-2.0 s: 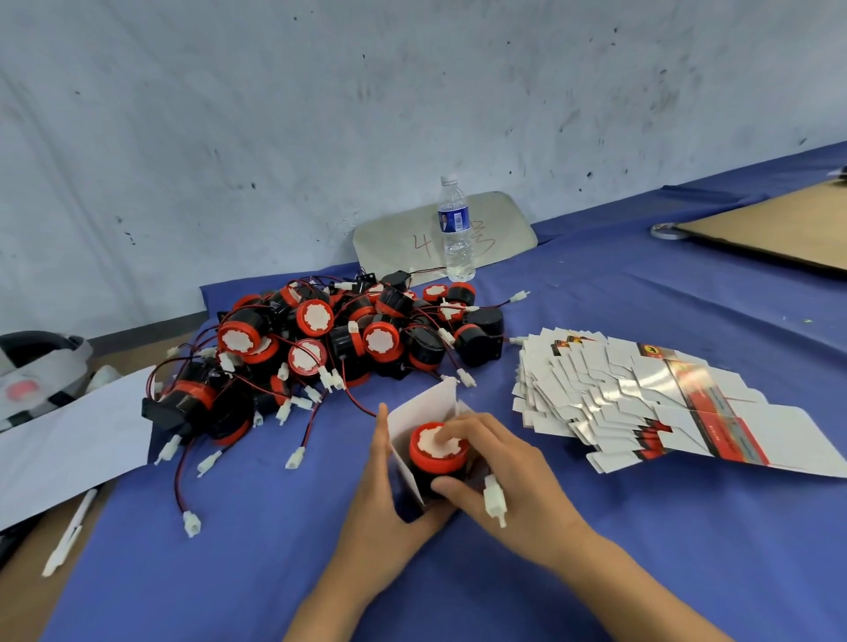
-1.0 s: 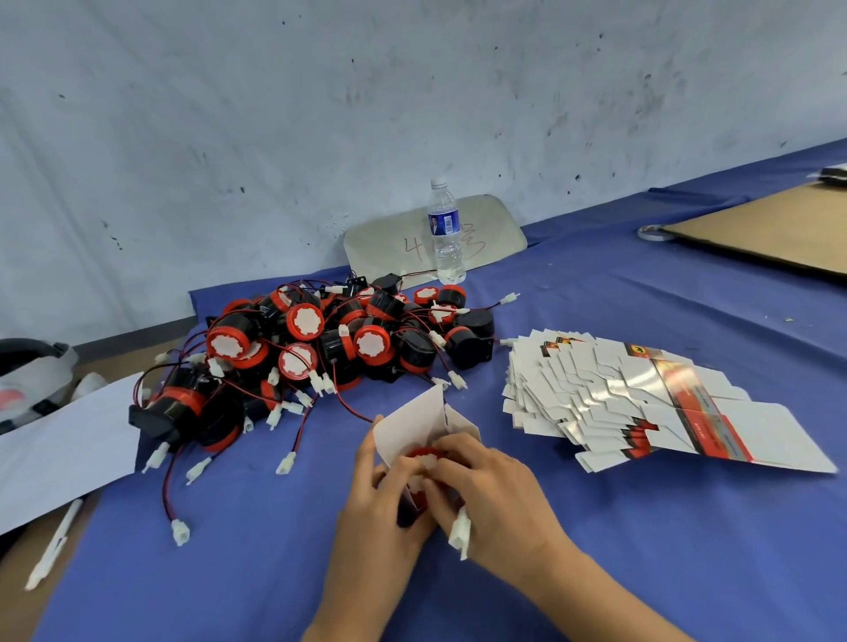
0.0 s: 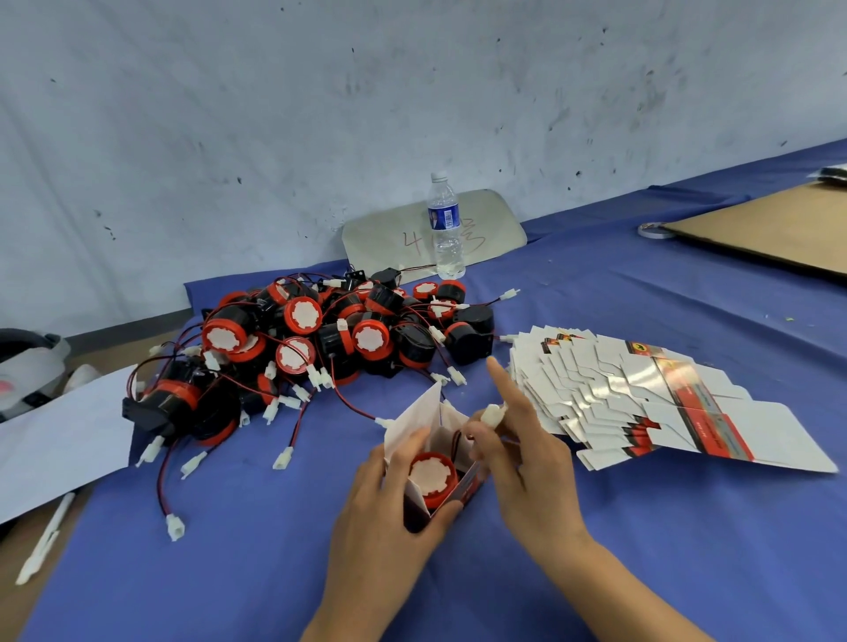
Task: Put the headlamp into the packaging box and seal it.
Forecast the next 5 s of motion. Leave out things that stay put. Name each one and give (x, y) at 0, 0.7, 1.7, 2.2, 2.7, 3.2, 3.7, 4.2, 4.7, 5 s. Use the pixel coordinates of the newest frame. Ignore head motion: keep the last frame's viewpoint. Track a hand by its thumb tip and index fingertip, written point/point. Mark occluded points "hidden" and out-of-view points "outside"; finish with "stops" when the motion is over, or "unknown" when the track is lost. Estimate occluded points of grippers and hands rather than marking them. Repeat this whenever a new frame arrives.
red and black headlamp: (431, 478) (432, 479) (423, 477) (420, 470) (422, 463) (422, 458) (422, 458) hidden hidden hidden
red and white packaging box: (437, 470) (432, 471) (426, 469) (420, 461) (423, 455) (424, 454) (426, 455) (443, 462) (464, 495) (450, 483)
left hand: (471, 513)/(443, 439) (475, 511)/(448, 439) (463, 508)/(422, 419) (454, 501)/(387, 412) (432, 490)/(400, 432) (411, 475)/(402, 433) (408, 479)/(400, 430) (461, 502)/(461, 444) (474, 515)/(474, 483) (451, 487)/(460, 481)
right hand: (473, 423)/(484, 361) (457, 442)/(454, 437) (430, 460)/(437, 434) (412, 456)/(439, 456) (421, 466)/(446, 470) (417, 467)/(439, 458) (414, 467)/(425, 412) (464, 448)/(450, 395) (446, 430)/(434, 432) (439, 450)/(417, 427)

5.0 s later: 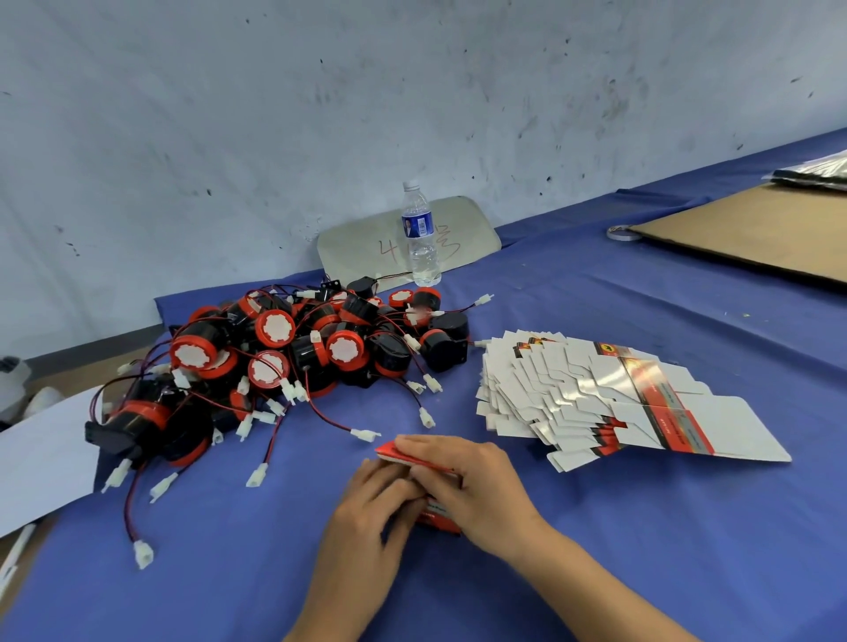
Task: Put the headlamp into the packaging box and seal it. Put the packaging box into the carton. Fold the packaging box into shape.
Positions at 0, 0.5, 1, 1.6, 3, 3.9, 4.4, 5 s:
red and white packaging box: (423, 492) (413, 486) (414, 476) outside hidden hidden hidden hidden
red and white packaging box: (667, 408) (667, 408) (667, 408) (667, 408) (446, 401) (483, 444) (506, 445) (485, 457)
left hand: (425, 496)/(433, 490) (395, 491)/(385, 468) (380, 497)/(391, 472) (350, 487)/(371, 462) (481, 430)/(378, 390) (514, 456)/(429, 382) (542, 461)/(438, 386) (452, 451)/(436, 404)
right hand: (412, 459)/(389, 437) (399, 484)/(383, 455) (415, 508)/(383, 464) outside (508, 367)/(493, 330) (509, 395)/(500, 392) (553, 410)/(508, 376) (528, 433)/(498, 387)

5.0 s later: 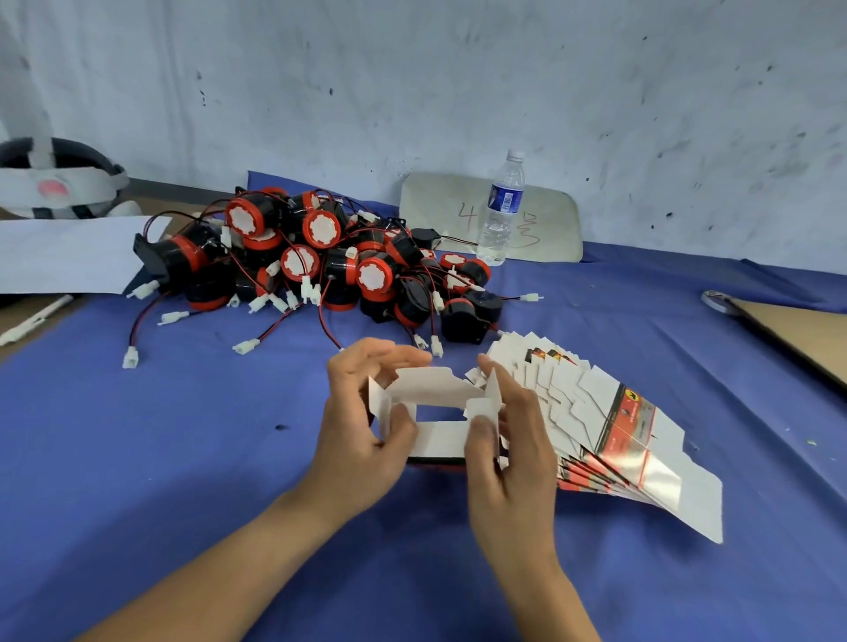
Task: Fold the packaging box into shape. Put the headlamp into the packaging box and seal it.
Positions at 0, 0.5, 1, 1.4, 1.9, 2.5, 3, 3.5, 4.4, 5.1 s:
red and white packaging box: (438, 426) (437, 429) (431, 431) (456, 442) (452, 444) (454, 421) (452, 435) (460, 437) (409, 417) (409, 417)
red and black headlamp: (341, 266) (341, 266) (341, 266) (341, 266) (341, 266) (341, 266) (341, 266) (341, 266) (341, 266) (445, 402)
left hand: (403, 398)/(404, 342) (419, 397)/(406, 321) (409, 389)/(405, 324) (439, 398)/(449, 357) (431, 393)/(446, 391) (495, 482)/(426, 332) (484, 479)/(447, 338) (480, 500)/(445, 336) (353, 345)/(347, 325) (523, 461)/(546, 480)
right hand: (482, 418)/(475, 359) (439, 426)/(442, 387) (422, 443)/(429, 419) (475, 410)/(467, 404) (472, 422)/(477, 365) (494, 406)/(469, 424) (442, 423)/(452, 373) (486, 458)/(468, 359) (377, 466)/(379, 448) (642, 372)/(501, 350)

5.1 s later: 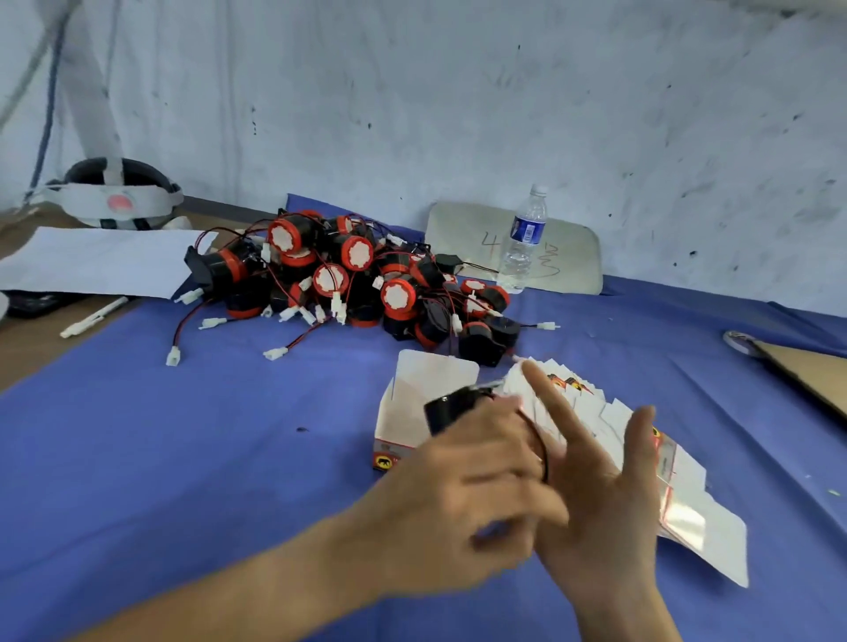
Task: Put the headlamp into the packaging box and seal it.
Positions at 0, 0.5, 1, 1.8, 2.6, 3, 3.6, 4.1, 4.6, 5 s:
red and white packaging box: (413, 421) (413, 421) (413, 421) (413, 421) (413, 421) (440, 441) (444, 434) stops
red and black headlamp: (457, 413) (484, 454) (457, 474) (450, 394) (478, 380) (434, 422) (433, 438) stops
left hand: (526, 472)/(547, 492) (479, 435)/(457, 356) (500, 468)/(455, 450) (480, 411)/(458, 341) (380, 377)/(403, 361) (409, 397)/(430, 381) (425, 426)/(442, 381) (433, 431)/(435, 374) stops
right hand: (639, 395)/(512, 369) (513, 440)/(530, 446) (525, 438)/(505, 449) (461, 453)/(444, 417) (458, 447)/(499, 361) (471, 447)/(449, 402) (429, 439)/(441, 431) (449, 460)/(444, 444) (490, 397)/(491, 394) (468, 442)/(485, 445)

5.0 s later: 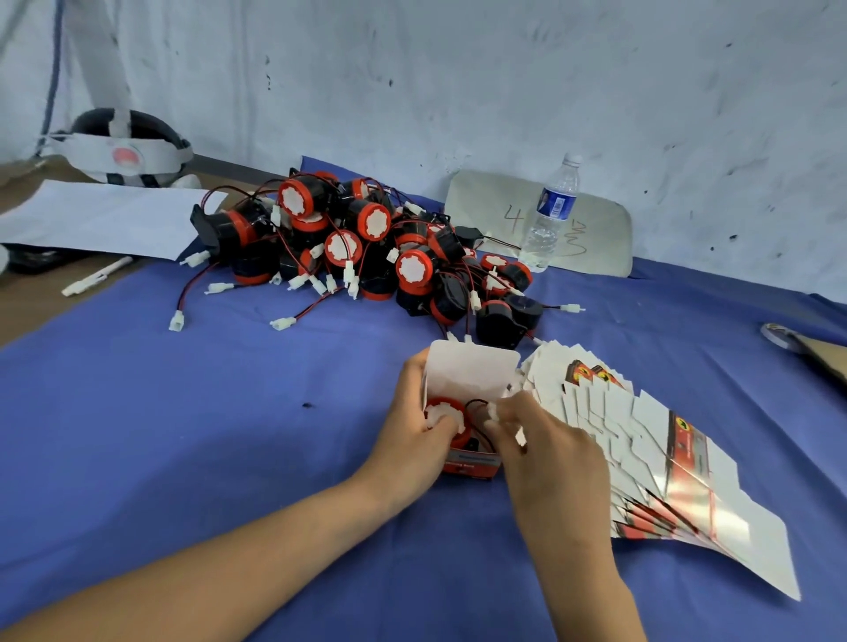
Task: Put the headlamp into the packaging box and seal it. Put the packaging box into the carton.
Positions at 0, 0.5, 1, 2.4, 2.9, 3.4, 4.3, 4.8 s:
red and white packaging box: (466, 424) (469, 421) (470, 420) (452, 448) (446, 447) (443, 447) (422, 458) hidden
left hand: (448, 415)/(455, 353) (447, 413)/(453, 352) (444, 416)/(451, 352) (451, 410)/(468, 411) (420, 403)/(444, 406) (435, 432)/(448, 425) (421, 387)/(446, 395) (376, 343)/(419, 364)
right hand: (485, 430)/(504, 434) (479, 444)/(481, 447) (487, 446)/(477, 440) (439, 437)/(450, 412) (446, 450)/(440, 415) (448, 445)/(446, 419) (423, 492)/(428, 416) unknown

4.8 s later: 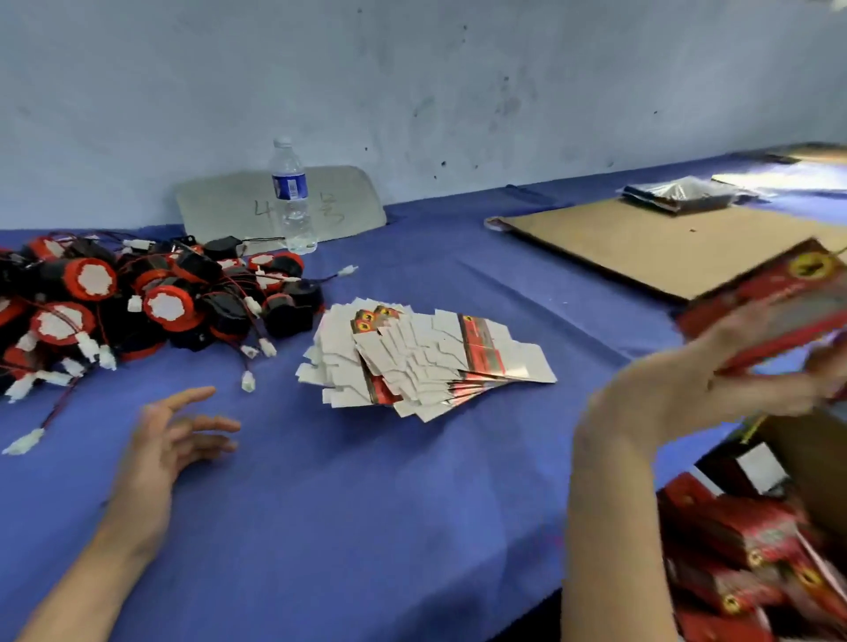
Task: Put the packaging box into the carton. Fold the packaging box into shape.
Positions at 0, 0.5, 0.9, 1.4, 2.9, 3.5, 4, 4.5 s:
red and white packaging box: (480, 345) (480, 345) (464, 351) (463, 356) (257, 433) (275, 455) (284, 442) (292, 442)
left hand: (151, 397)/(212, 391) (159, 396)/(222, 398) (178, 403)/(236, 408) (166, 403)/(237, 407) (265, 453)/(167, 354) (300, 500)/(262, 402) (306, 512)/(218, 371) (311, 468)/(253, 365)

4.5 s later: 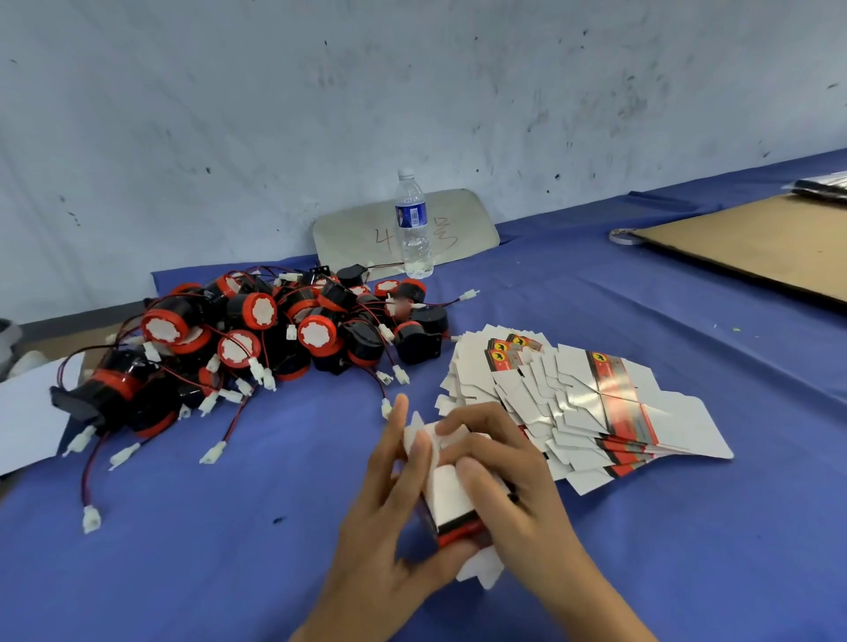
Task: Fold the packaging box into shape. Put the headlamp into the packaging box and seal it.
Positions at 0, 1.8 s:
red and white packaging box: (453, 490) (428, 478)
left hand: (481, 526)/(425, 411) (434, 342)/(414, 321)
right hand: (460, 461)/(427, 467) (455, 418)/(421, 470)

